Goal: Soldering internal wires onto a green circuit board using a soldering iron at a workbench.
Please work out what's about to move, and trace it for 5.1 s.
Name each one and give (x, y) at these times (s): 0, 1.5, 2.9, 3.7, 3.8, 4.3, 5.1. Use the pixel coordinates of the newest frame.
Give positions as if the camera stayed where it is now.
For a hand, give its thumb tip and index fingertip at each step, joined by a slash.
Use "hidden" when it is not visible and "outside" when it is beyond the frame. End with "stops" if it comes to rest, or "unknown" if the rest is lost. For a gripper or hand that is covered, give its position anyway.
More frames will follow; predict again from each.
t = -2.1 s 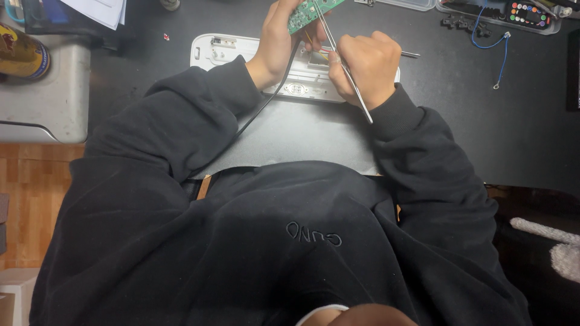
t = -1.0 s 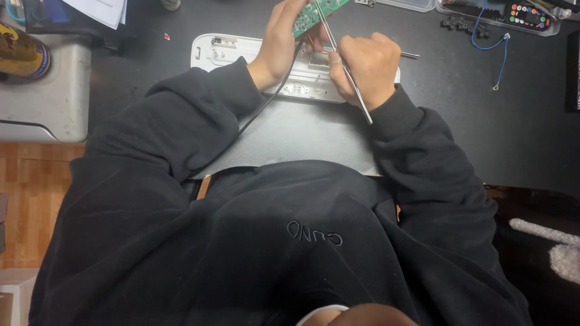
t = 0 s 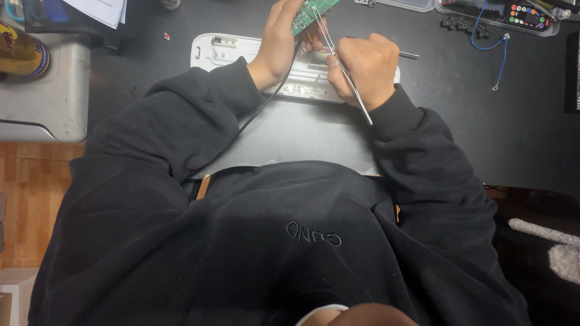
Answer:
green circuit board: (323, 5) (332, 8) outside outside outside outside (344, 5)
left hand: outside/(325, 20) outside/(326, 21) outside/(332, 13) outside/(334, 14) outside/(334, 14) outside/(331, 13) outside/(317, 10)
right hand: (336, 54)/(354, 68) (337, 53)/(353, 69) (334, 55)/(347, 67) (334, 52)/(343, 67) (335, 52)/(343, 67) (335, 52)/(342, 66) (332, 59)/(347, 73)

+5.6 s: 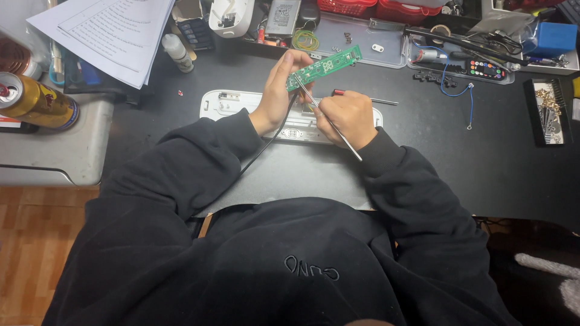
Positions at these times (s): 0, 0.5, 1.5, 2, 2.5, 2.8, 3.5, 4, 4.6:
green circuit board: (324, 67) (323, 65) (318, 56) (315, 53) (315, 54) (315, 53) (315, 55) (316, 55) (321, 59)
left hand: (290, 54)/(309, 67) (288, 52)/(320, 60) (281, 49)/(316, 63) (277, 48)/(311, 59) (278, 47)/(312, 60) (277, 47)/(312, 61) (279, 48)/(312, 59) (280, 48)/(312, 59) (286, 52)/(319, 64)

